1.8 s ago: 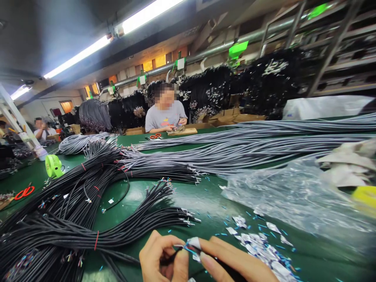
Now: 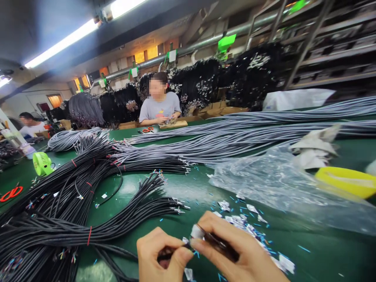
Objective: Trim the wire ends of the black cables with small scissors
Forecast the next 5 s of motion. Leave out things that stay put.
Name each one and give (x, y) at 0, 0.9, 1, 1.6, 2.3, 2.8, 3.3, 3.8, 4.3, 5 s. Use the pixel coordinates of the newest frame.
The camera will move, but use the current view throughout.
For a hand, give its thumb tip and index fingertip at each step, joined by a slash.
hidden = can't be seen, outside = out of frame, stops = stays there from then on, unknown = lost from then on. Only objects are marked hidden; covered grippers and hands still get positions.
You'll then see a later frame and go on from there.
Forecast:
small black thread snips: (220, 245) (199, 238) (198, 235) (224, 208) (217, 244) (222, 228) (215, 243) (214, 247) (216, 251) (219, 251)
left hand: (189, 244)/(189, 257) (177, 231)/(178, 256) (179, 232)/(178, 259) (183, 236)/(183, 260) (183, 234)/(182, 256) (183, 234)/(182, 254) (185, 238)/(181, 256) (178, 240)/(183, 257) (179, 241)/(183, 259) (180, 241)/(183, 261)
right hand: (187, 230)/(203, 252) (182, 226)/(185, 241) (187, 222)/(192, 240) (199, 205)/(203, 216) (219, 235)/(190, 228) (215, 223)/(194, 217) (192, 233)/(199, 254) (197, 243)/(191, 253) (203, 249)/(191, 251) (201, 246)/(196, 256)

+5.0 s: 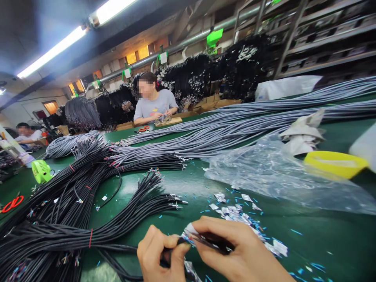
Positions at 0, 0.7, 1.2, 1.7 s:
small black thread snips: (213, 242) (212, 242) (193, 229) (209, 246)

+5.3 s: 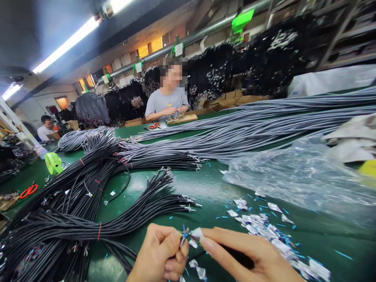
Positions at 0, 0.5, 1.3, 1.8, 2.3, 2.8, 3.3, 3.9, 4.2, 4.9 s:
small black thread snips: hidden (237, 253) (221, 240) (216, 236) (221, 233) (217, 243) (226, 249) (233, 253) (227, 244) (224, 254)
black cable with colored wire ends: (179, 244) (187, 248) (187, 247) (191, 249) (191, 250) (188, 244) (187, 246) (180, 241) (172, 239) (190, 252)
left hand: (183, 230)/(179, 254) (195, 238)/(196, 256) (199, 241)/(197, 255) (197, 237)/(192, 258) (198, 238)/(193, 260) (198, 236)/(195, 252) (199, 241)/(196, 255) (179, 231)/(187, 253) (184, 237)/(184, 242) (202, 250)/(204, 258)

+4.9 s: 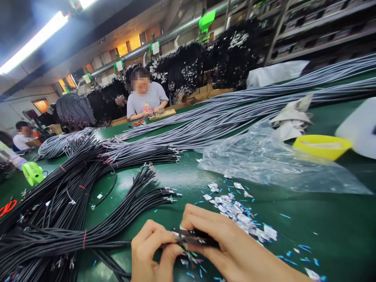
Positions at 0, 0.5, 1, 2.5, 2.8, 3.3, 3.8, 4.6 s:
small black thread snips: (197, 239) (216, 200) (206, 228) (207, 232) (207, 231) (205, 233) (205, 234) (191, 229)
left hand: (178, 240)/(182, 247) (172, 237)/(176, 246) (173, 234)/(176, 242) (171, 235)/(179, 242) (172, 236)/(179, 242) (169, 235)/(177, 245) stops
right hand: (192, 235)/(194, 249) (196, 195)/(196, 202) (181, 222)/(203, 246) (190, 227)/(189, 244) (192, 226)/(191, 242) (195, 233)/(192, 243) (195, 232)/(188, 239) (184, 241)/(196, 245)

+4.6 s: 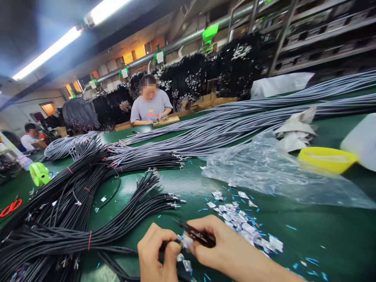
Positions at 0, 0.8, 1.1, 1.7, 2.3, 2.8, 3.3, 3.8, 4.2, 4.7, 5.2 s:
small black thread snips: (197, 233) (197, 249) (208, 223) (207, 211) (215, 215) (212, 213) (213, 215) (211, 222) (213, 219) (210, 218) (201, 220)
black cable with foil-wrapped end: hidden hidden hidden (161, 198) (179, 223) (182, 222) (179, 225) (174, 225) (176, 228) (171, 224) (171, 223)
left hand: (175, 239)/(181, 249) (183, 233)/(183, 248) (164, 219)/(172, 241) (163, 199)/(167, 201) (182, 220)/(192, 219) (186, 212)/(192, 237) (183, 225)/(190, 233) (174, 219)/(181, 229) (182, 228)/(182, 234) (172, 217)/(177, 231) (172, 219)/(178, 229)
right hand: (189, 245)/(201, 250) (195, 244)/(183, 246) (197, 221)/(188, 224) (194, 204)/(196, 219) (186, 206)/(205, 228) (190, 210)/(200, 228) (185, 207)/(206, 230) (182, 216)/(201, 238) (186, 210)/(201, 231) (195, 214)/(187, 203) (203, 221)/(189, 209)

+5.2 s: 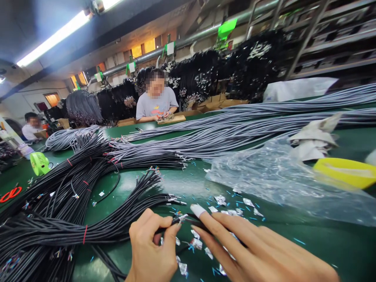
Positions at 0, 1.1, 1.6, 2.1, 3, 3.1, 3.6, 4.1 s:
small black thread snips: (203, 225) (232, 241) (220, 245) (217, 240) (236, 234) (239, 231) (223, 215) (225, 222)
black cable with foil-wrapped end: (169, 224) (172, 227) (178, 228) (176, 228) (181, 237) (182, 236) (187, 235) (175, 222)
left hand: (171, 220)/(176, 230) (175, 221)/(183, 236) (187, 222)/(186, 245) (189, 227)/(184, 242) (185, 233)/(190, 250) (182, 232)/(190, 246) (187, 230)/(192, 251) (183, 221)/(184, 232)
right hand: (206, 226)/(190, 212) (198, 222)/(192, 225) (209, 228)/(192, 234) (195, 224)/(187, 231) (199, 222)/(197, 216) (196, 222)/(196, 217) (198, 222)/(195, 217) (196, 214)/(202, 229)

